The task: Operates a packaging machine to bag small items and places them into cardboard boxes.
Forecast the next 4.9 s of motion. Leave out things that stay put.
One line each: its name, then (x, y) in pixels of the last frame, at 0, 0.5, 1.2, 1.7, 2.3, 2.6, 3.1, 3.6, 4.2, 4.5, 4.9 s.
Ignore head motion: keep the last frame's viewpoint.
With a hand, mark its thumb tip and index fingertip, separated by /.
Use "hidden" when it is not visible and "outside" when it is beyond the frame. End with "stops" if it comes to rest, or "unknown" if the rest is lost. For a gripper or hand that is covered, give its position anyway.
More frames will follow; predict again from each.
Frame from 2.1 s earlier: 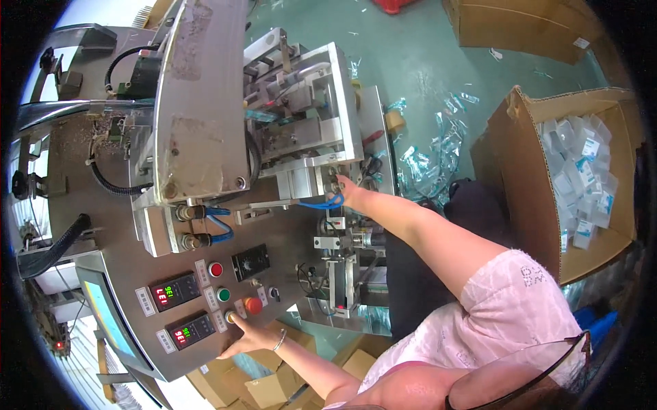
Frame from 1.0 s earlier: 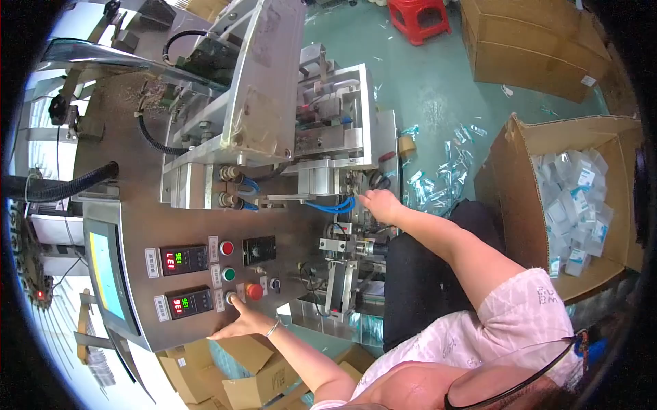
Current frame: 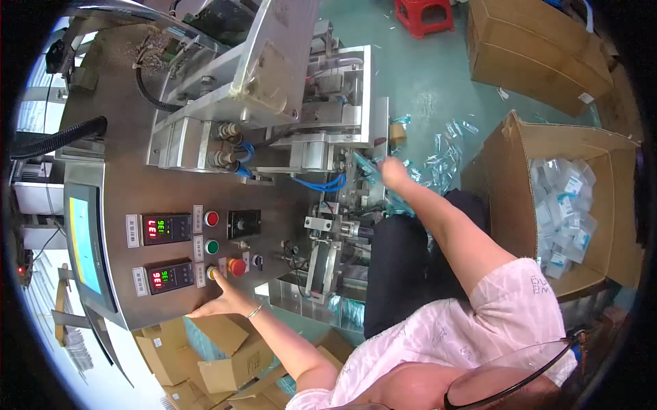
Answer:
clear and teal plastic film strip: (368, 166) (343, 177) (354, 190) (360, 194) (358, 173) (357, 176) (355, 171) (349, 175) (345, 180) (347, 171) (341, 175)
left hand: (214, 269)/(187, 311) (216, 274)/(190, 315) (217, 273)/(191, 315) (368, 254)/(362, 239) (368, 202)/(366, 202) (385, 218)/(388, 215) (369, 197)/(368, 195) (374, 196)/(375, 193) (224, 296)/(193, 316) (218, 278)/(191, 311) (213, 276)/(189, 312)
right hand: (383, 170)/(384, 166) (343, 182)/(344, 183) (374, 197)/(359, 188) (391, 208)/(392, 205) (381, 195)/(380, 191) (353, 195)/(356, 197) (378, 205)/(376, 198) (359, 177)/(356, 177) (363, 188)/(348, 173) (352, 186)/(339, 175) (341, 190)/(334, 188)

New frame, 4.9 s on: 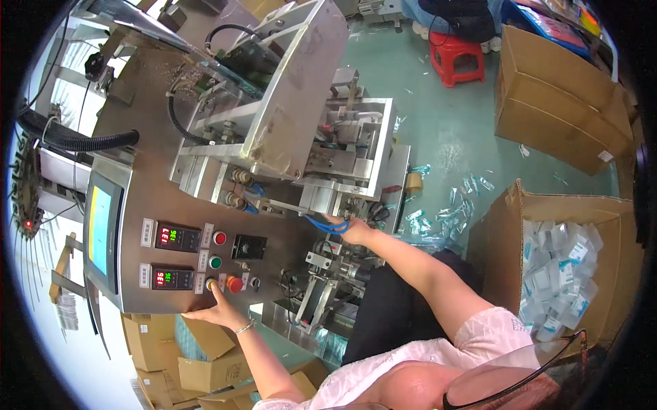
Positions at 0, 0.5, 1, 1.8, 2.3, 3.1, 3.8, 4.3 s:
clear and teal plastic film strip: (349, 215) (358, 207) (383, 192) (381, 172) (386, 179) (383, 185) (383, 186) (375, 179)
right hand: (348, 228)/(342, 225) (364, 225)/(355, 208) (393, 209)/(381, 187) (403, 190)/(387, 174) (400, 193)/(391, 182) (411, 200)/(399, 187) (394, 197)/(397, 174) (370, 186)/(372, 184)

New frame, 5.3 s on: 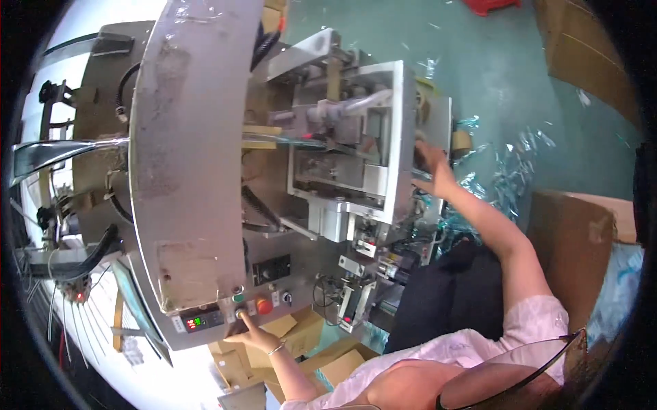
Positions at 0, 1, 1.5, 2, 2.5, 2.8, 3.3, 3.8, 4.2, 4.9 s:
clear and teal plastic film strip: (421, 174) (428, 192) (428, 187) (420, 181) (422, 165) (419, 172) (415, 163) (415, 160) (422, 163) (436, 174)
right hand: (421, 181)/(423, 146) (421, 180)/(418, 159) (422, 168)/(421, 162) (418, 168)/(419, 163) (430, 175)/(432, 169) (430, 180)/(432, 176) (430, 168)/(433, 168) (434, 168)/(435, 166) (437, 168)/(438, 166) (441, 172)/(442, 169)

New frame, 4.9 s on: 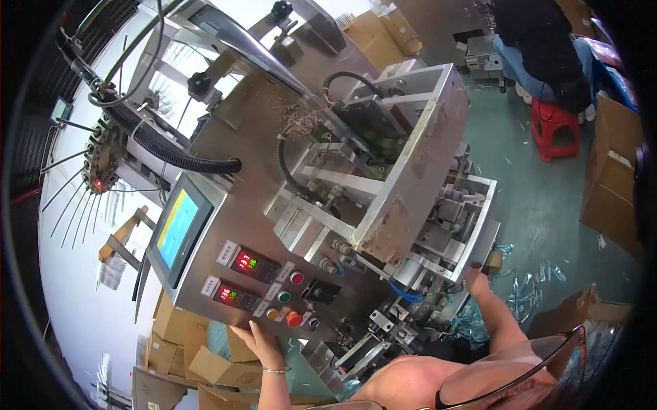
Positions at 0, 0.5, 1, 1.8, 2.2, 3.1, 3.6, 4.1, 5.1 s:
clear and teal plastic film strip: (465, 276) (472, 284) (465, 300) (463, 303) (473, 298) (463, 294) (459, 299) (473, 302) (455, 291)
right hand: (471, 274)/(471, 273) (477, 282)/(477, 281) (462, 279)/(463, 271) (463, 287)/(468, 277) (477, 303)/(485, 277) (458, 280)/(461, 268) (458, 293)/(469, 264) (479, 308)/(482, 291) (459, 280)/(460, 279)

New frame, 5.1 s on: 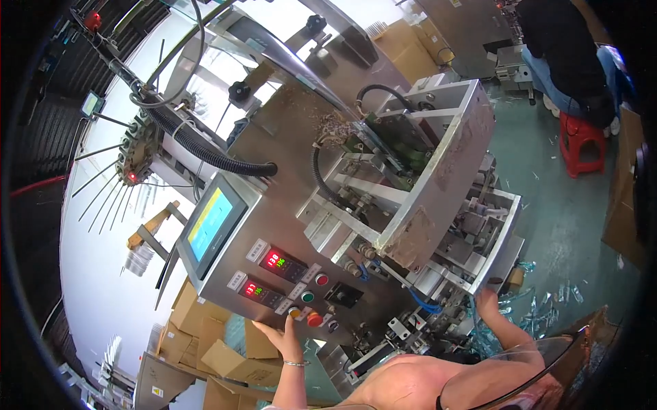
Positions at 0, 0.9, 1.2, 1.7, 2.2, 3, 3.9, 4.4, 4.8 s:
clear and teal plastic film strip: (474, 305) (468, 307) (488, 324) (473, 309) (470, 303) (472, 305) stops
right hand: (479, 295)/(480, 294) (476, 294)/(477, 287) (496, 332)/(504, 312) (483, 306)/(484, 302) (467, 290)/(474, 277) (475, 289)/(477, 285) (471, 280)/(470, 267) (478, 277)/(472, 268) (470, 281)/(470, 279)

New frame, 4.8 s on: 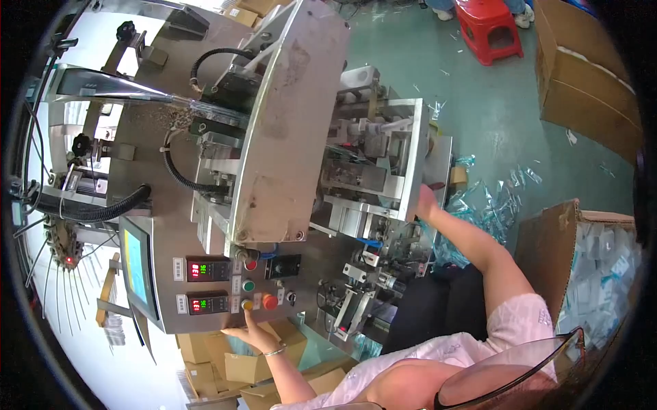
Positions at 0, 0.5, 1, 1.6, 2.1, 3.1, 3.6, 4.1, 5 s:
clear and teal plastic film strip: (425, 223) (422, 218) (429, 212) (427, 212) (431, 214) (432, 229) (444, 225) (432, 232) (438, 230)
right hand: (408, 199)/(407, 196) (411, 191)/(409, 187) (424, 190)/(424, 189) (425, 195)/(429, 197) (432, 205)/(436, 205) (425, 209)/(424, 197) (446, 211)/(449, 208) (424, 204)/(424, 198) (433, 212)/(435, 209)

